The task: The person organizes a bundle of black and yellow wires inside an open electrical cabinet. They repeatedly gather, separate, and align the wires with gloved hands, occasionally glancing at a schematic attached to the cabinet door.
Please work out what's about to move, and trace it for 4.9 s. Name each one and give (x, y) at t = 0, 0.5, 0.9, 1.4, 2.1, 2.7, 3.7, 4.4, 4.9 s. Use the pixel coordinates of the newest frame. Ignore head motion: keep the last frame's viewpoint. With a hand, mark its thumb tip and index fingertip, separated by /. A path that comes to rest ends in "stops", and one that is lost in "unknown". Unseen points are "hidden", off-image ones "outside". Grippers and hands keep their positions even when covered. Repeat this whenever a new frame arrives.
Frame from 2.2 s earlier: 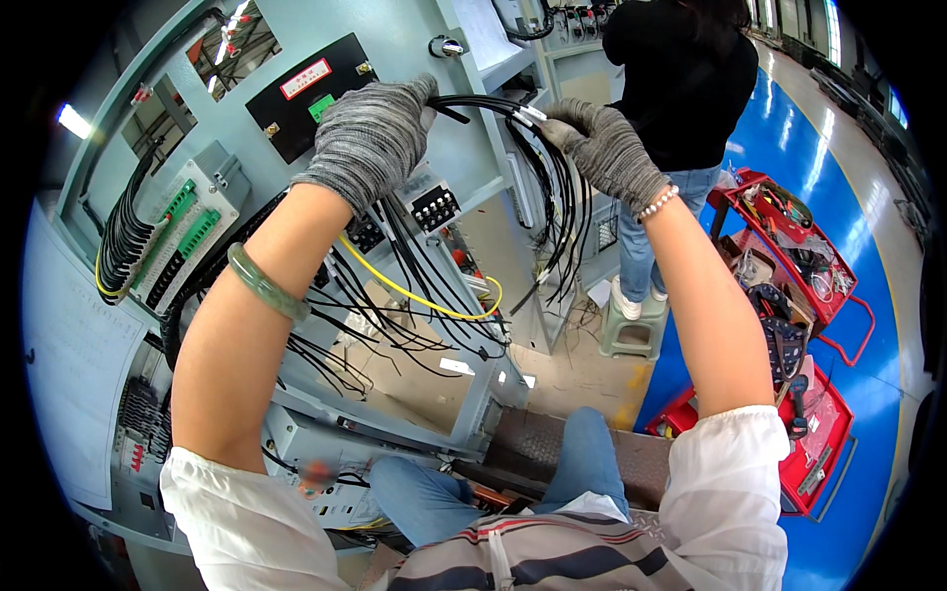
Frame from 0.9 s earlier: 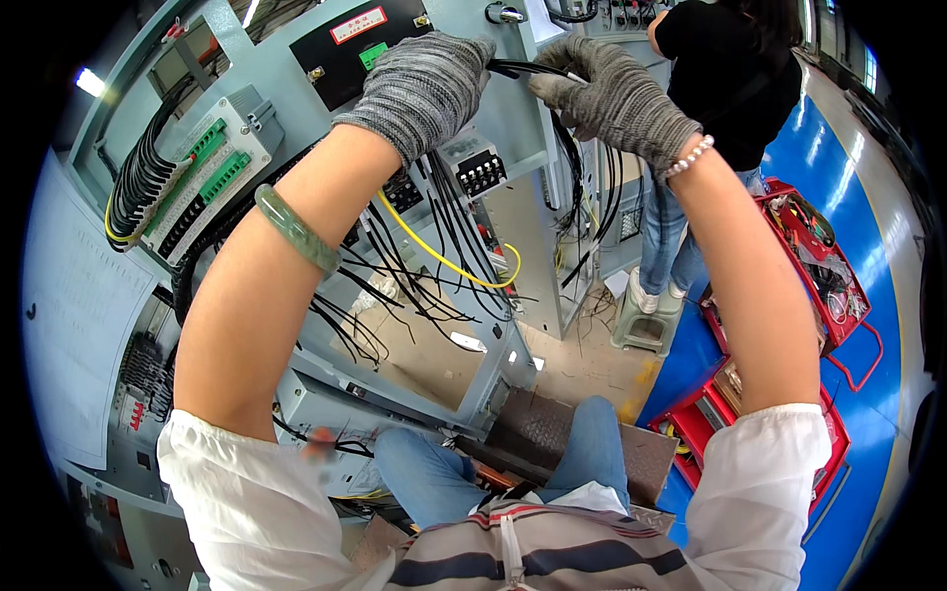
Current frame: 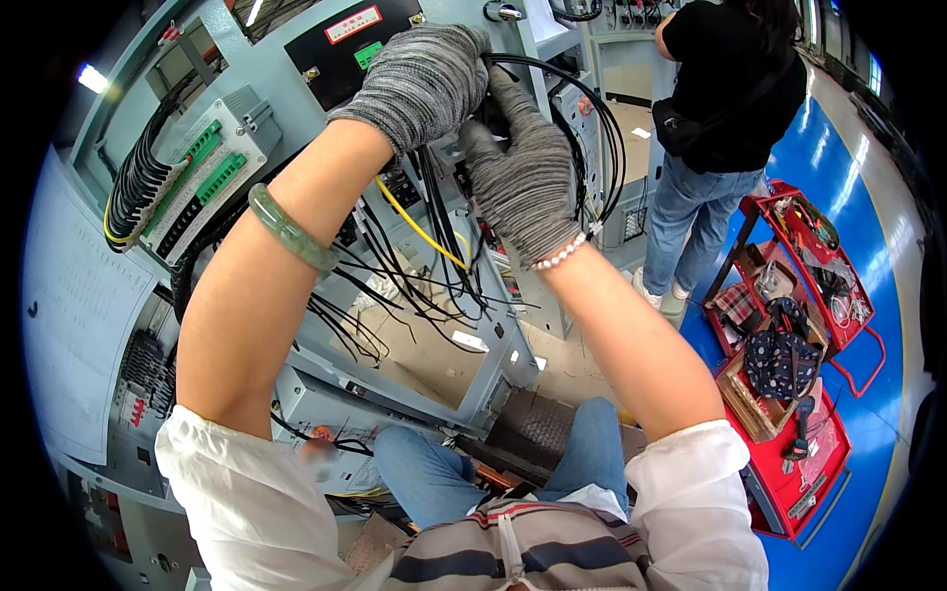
black and yellow wire bundle: (500, 62) (500, 63) (501, 69) (492, 84) (491, 69) (443, 78) (491, 84) (491, 84) (439, 99)
grey cabinet door with terminal blocks: (300, 118) (300, 118) (300, 118) (300, 118) (300, 118) (300, 118) (300, 118) (320, 185) (302, 200)
left hand: (471, 70)/(470, 58) (479, 59)/(469, 55) (486, 56)/(472, 54) (477, 54)/(462, 60) (447, 43)/(459, 18) (367, 200)/(348, 162) (452, 430)/(445, 408) (236, 373)/(211, 360) (206, 251)/(184, 239)
right hand: (469, 122)/(491, 74) (552, 62)/(556, 38) (516, 86)/(516, 66) (487, 101)/(489, 70) (497, 93)/(498, 58) (474, 55)/(484, 39) (630, 258)/(637, 235) (318, 127)/(254, 78) (359, 116)/(309, 53)

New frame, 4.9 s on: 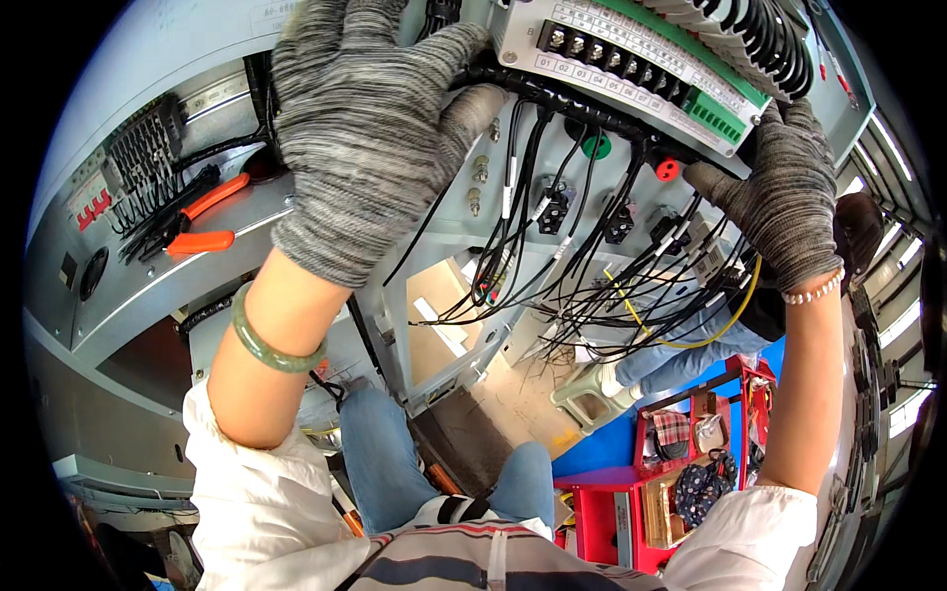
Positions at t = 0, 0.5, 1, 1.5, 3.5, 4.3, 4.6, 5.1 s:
black and yellow wire bundle: (636, 136) (643, 120) (641, 97) (648, 98) (585, 71) (566, 90) (596, 153) (631, 127)
grey cabinet door with terminal blocks: (651, 185) (643, 185) (632, 175) (632, 179) (629, 168) (640, 176) (662, 128) (663, 96)
left hand: (470, 88)/(467, 39) (494, 64)/(504, 12) (498, 51)/outside (506, 57)/outside (533, 197)/(553, 117) (534, 197)/(553, 122) (654, 230)/(701, 178) (625, 217)/(663, 149)
right hand: (716, 166)/(744, 89) (707, 152)/(738, 106) (697, 134)/(744, 101) (728, 119)/(759, 101) (697, 129)/(757, 105) (700, 136)/(753, 103) (697, 130)/(752, 86) (793, 177)/(823, 165)

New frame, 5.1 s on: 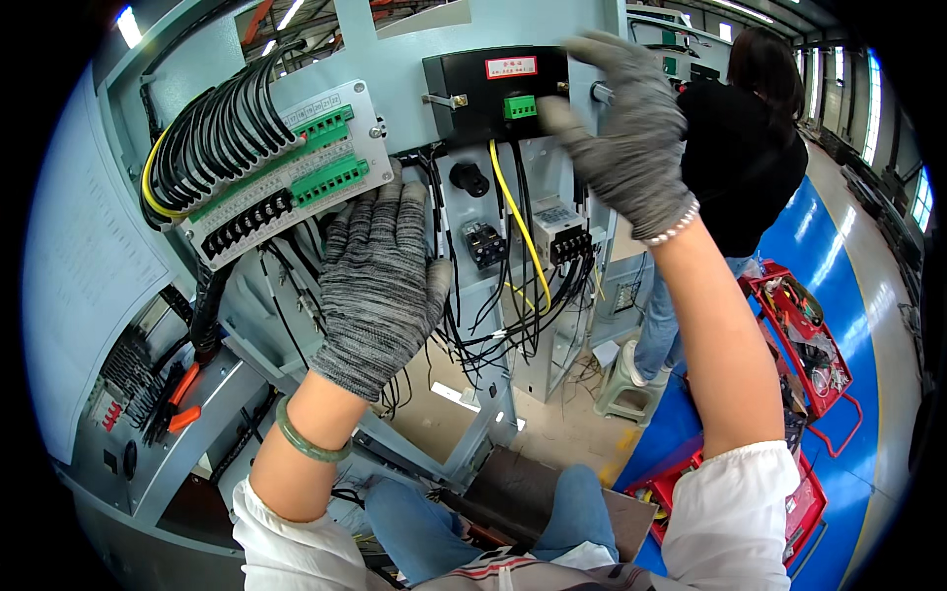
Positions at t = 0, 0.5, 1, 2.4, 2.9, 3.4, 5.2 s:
right hand: (549, 99)/(568, 55) (547, 126)/(567, 119) (561, 143)/(570, 132) (559, 156)/(556, 162) (546, 135)/(558, 121) (563, 125)/(556, 133) (555, 141)/(564, 138)

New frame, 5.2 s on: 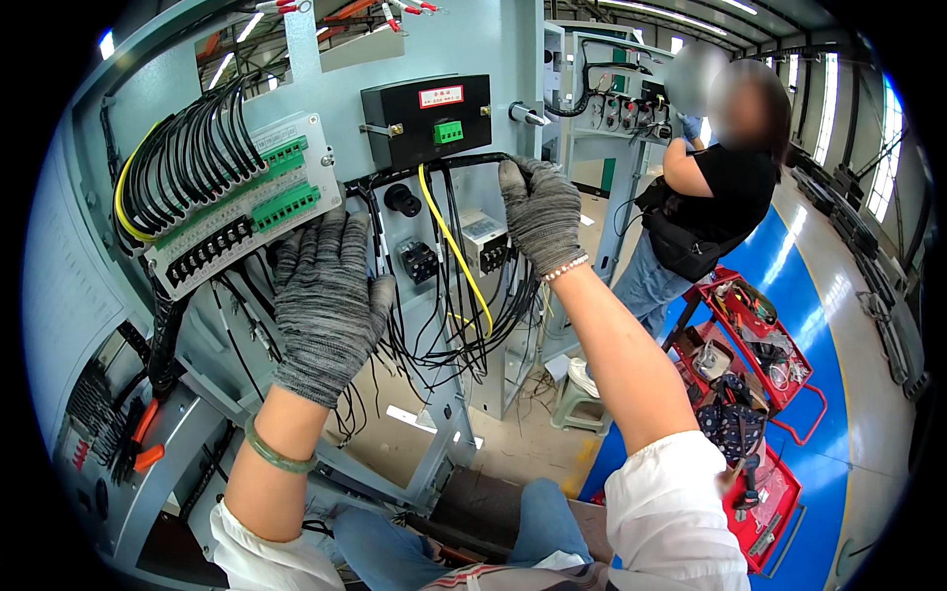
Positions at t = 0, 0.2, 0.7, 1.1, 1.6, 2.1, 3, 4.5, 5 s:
black and yellow wire bundle: (436, 164) (433, 166) (435, 168) (434, 166) (425, 163) (418, 156) (420, 161) (413, 170) (415, 170)
left hand: (371, 285)/(353, 220) (376, 282)/(355, 217) (369, 286)/(352, 218) (371, 284)/(353, 219) (382, 282)/(361, 217) (389, 266)/(364, 208) (389, 302)/(370, 245) (355, 313)/(292, 247) (349, 334)/(302, 264)
right hand: (502, 167)/(511, 163) (511, 157)/(504, 164) (515, 164)/(505, 176) (499, 165)/(497, 180) (487, 147)/(504, 153) (476, 147)/(498, 146) (460, 198)/(462, 163) (470, 185)/(481, 156) (475, 188)/(486, 156)

